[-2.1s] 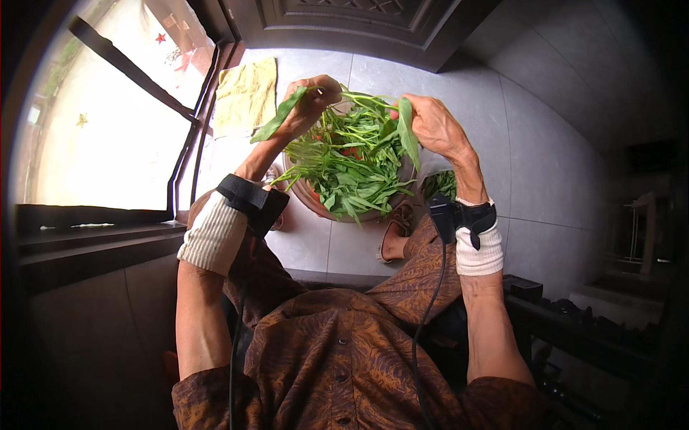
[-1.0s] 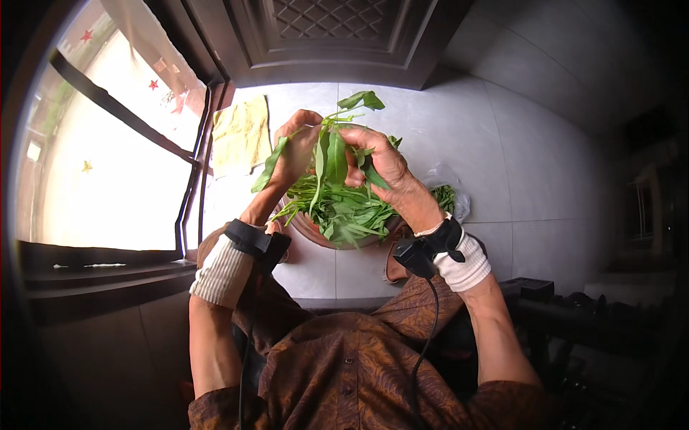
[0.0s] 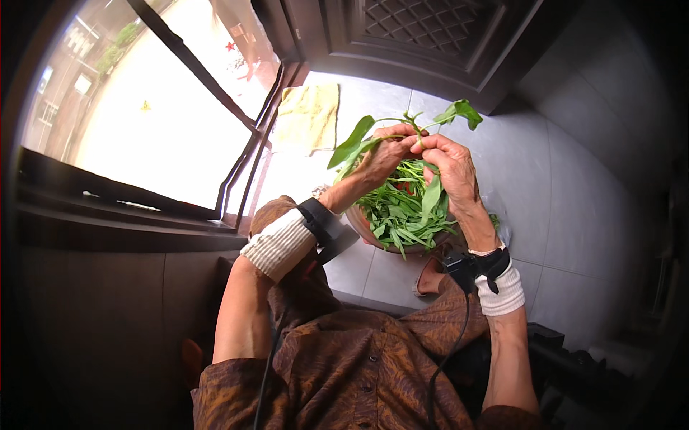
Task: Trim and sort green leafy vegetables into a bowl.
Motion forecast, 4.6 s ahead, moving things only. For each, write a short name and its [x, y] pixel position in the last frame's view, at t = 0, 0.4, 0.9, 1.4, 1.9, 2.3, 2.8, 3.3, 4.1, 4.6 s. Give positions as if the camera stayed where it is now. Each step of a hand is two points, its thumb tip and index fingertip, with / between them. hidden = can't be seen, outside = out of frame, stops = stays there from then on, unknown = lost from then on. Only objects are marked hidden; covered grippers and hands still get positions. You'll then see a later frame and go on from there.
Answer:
water spinach stalk with broad leaves: [415, 127] [418, 124] [421, 134] [424, 136] [413, 127] [412, 133] [432, 142] [419, 146] hidden hidden
handful of plucked green leaves: [432, 193] [435, 200] [433, 194] [433, 198] [439, 205] [475, 174] [508, 173] [501, 177] [455, 172] [454, 171]
left hand: [419, 135]/[424, 137] [418, 136]/[423, 134] [415, 137]/[416, 133] [418, 142]/[419, 142] [408, 130]/[407, 124] [395, 136]/[394, 135] [421, 130]/[422, 131] [411, 159]/[413, 159] [399, 129]/[398, 128] [405, 133]/[398, 134]
right hand: [423, 152]/[414, 149] [422, 152]/[410, 146] [428, 135]/[417, 146] [425, 140]/[419, 151] [431, 158]/[418, 153] [477, 130]/[466, 123] [512, 133]/[502, 128] [499, 137]/[488, 135] [413, 139]/[408, 133] [409, 138]/[410, 139]

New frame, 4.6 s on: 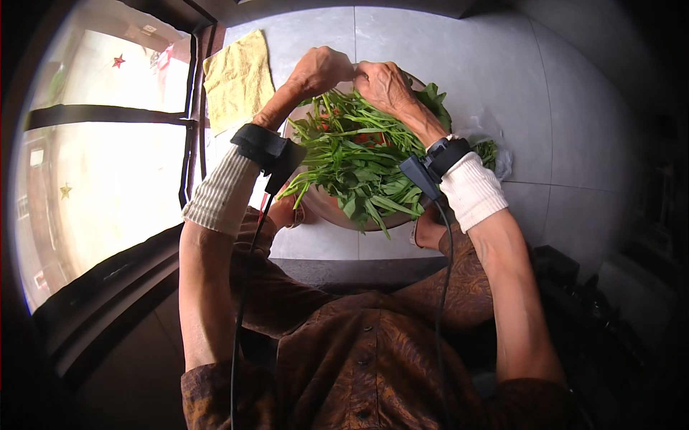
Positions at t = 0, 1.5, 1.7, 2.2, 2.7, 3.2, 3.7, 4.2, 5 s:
handful of plucked green leaves: [433, 105] [435, 102] [430, 123] [430, 97] [426, 128] [476, 168] [501, 181] [479, 190] [468, 179]
water spinach sprig with narrow leaves: hidden hidden hidden [354, 86] [357, 91] [352, 98] [374, 84] [385, 91] [393, 104]
left hand: [352, 69]/[343, 71] [338, 74]/[341, 79] [330, 82]/[334, 85] [309, 131]/[303, 131] [285, 136]/[283, 138] [326, 143]/[331, 146] [351, 120]/[353, 116] [363, 110]/[364, 106] [382, 128]/[385, 125]
right hand: [358, 74]/[361, 75] [348, 77]/[351, 75] [373, 73]/[375, 73] [363, 93]/[368, 89] [385, 98]/[377, 91] [446, 107]/[433, 100] [480, 105]/[461, 94] [449, 122]/[430, 110] [452, 88]/[445, 95]

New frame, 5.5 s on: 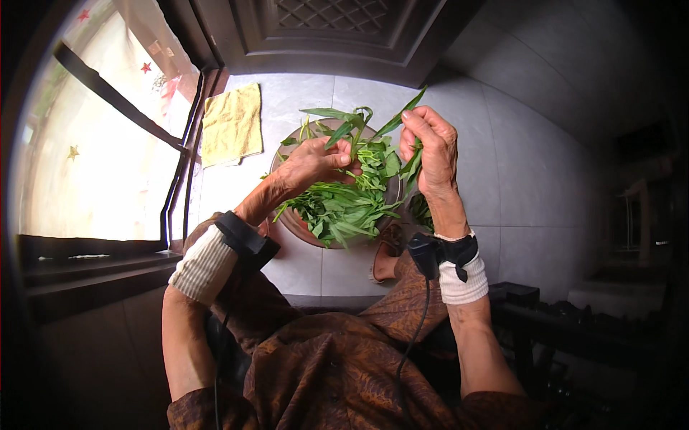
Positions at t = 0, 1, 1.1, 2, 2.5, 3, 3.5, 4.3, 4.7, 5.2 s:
handful of plucked green leaves: [412, 167] [407, 177] [405, 177] [402, 188] [390, 189] [390, 183] [404, 187] [426, 171] [407, 176] [395, 171]
water spinach sprig with narrow leaves: [355, 131] [367, 148] [368, 148] [354, 149] [354, 151] [349, 146] [347, 149] hidden hidden hidden
left hand: [351, 152]/[348, 158] [349, 156]/[347, 155] [347, 155]/[347, 155] [341, 150]/[341, 148] [339, 151]/[338, 148] [332, 143]/[334, 139] [316, 142]/[318, 144] [327, 142]/[327, 143] [332, 143]/[331, 144] [337, 142]/[337, 142]
right hand: [404, 111]/[405, 123] [386, 126]/[383, 125] [387, 122]/[386, 124] [370, 145]/[366, 155] [363, 159]/[353, 157] [366, 148]/[355, 145] [376, 159]/[370, 152] [405, 133]/[399, 127] [381, 146]/[377, 140] [391, 121]/[397, 126]

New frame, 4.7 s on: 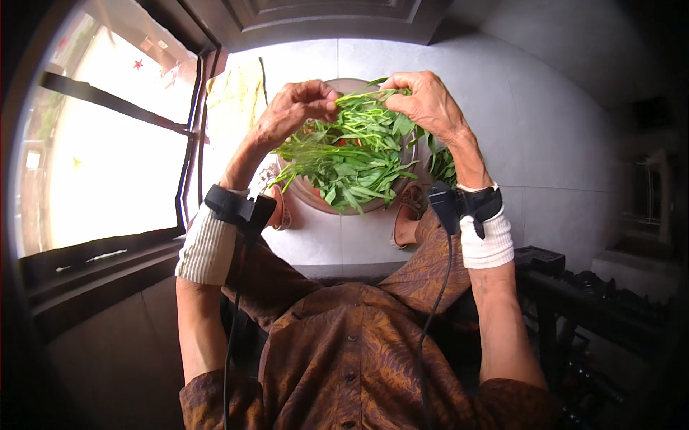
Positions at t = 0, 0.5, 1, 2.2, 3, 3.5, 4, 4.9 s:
handful of plucked green leaves: [420, 131] [408, 128] [432, 105] [430, 106] [423, 106] [427, 115] [401, 152] [468, 113]
thin leafy water spinach stem: [358, 97] [361, 92] [320, 102] hidden hidden hidden hidden hidden
large water spinach stalk with long leaves: hidden hidden hidden hidden hidden [318, 145] [325, 121] [349, 61]
left hand: [335, 102]/[334, 103] [339, 100]/[340, 100] [311, 107]/[310, 110] [303, 105]/[308, 99] [298, 141]/[296, 138] [302, 140]/[297, 139] [282, 126]/[279, 124] [346, 72]/[359, 74]
right hand: [388, 99]/[384, 95] [397, 74]/[404, 78] [421, 63]/[417, 67] [416, 66]/[407, 68] [413, 63]/[411, 66] [407, 75]/[406, 76] [363, 127]/[360, 115] [459, 63]/[455, 57]

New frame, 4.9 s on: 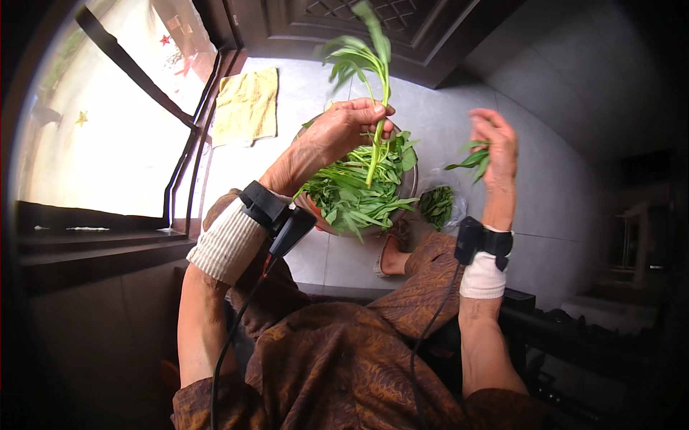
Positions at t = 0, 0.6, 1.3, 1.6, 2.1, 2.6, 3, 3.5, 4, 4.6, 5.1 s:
handful of plucked green leaves: [474, 160] [409, 180] [408, 177] [441, 162] [426, 173] [435, 175] [480, 169] [433, 184] [435, 185] [446, 188] [438, 196]
large water spinach stalk with long leaves: [384, 97] [370, 90] [379, 97] [387, 96] [381, 103] [390, 111] [387, 118] [394, 122] [385, 126] [387, 136] [386, 140]
left hand: [381, 106]/[390, 110] [368, 100]/[377, 103] [373, 111]/[380, 112] [374, 120]/[380, 119] [367, 122]/[370, 118] [367, 125]/[372, 125] [365, 129]/[366, 125] [364, 133]/[364, 128] [364, 128]/[365, 125] [364, 135]/[365, 130] [362, 136]/[364, 130]
right hand: [475, 117]/[472, 111] [387, 141]/[382, 141] [390, 150]/[385, 140] [434, 125]/[429, 116] [412, 133]/[405, 130] [427, 126]/[420, 125] [478, 120]/[470, 117] [413, 132]/[399, 134] [407, 135]/[397, 141] [429, 124]/[422, 134] [406, 139]/[400, 151]

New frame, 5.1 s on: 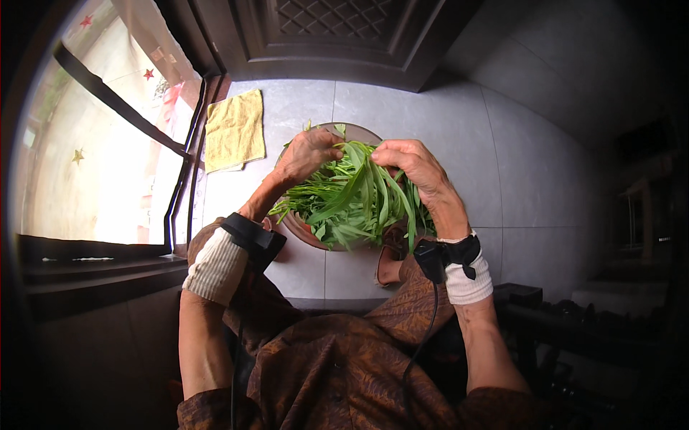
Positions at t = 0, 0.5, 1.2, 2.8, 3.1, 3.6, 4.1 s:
handful of plucked green leaves: [416, 204] [418, 203] [415, 187] [414, 200] [405, 201] [418, 190] [420, 175]
large water spinach stalk with long leaves: [361, 154] [369, 152] [377, 152] [377, 166] [373, 164] [390, 142] [396, 138]
left hand: [339, 152]/[341, 146] [342, 162]/[343, 164] [347, 171]/[345, 175] [343, 186]/[343, 184] [343, 174]/[345, 173] [358, 162]/[359, 164] [362, 160]/[361, 164]
right hand: [377, 151]/[374, 163] [387, 142]/[379, 151] [396, 127]/[395, 134] [394, 153]/[381, 142] [400, 140]/[402, 138] [418, 122]/[414, 121] [421, 120]/[416, 123]

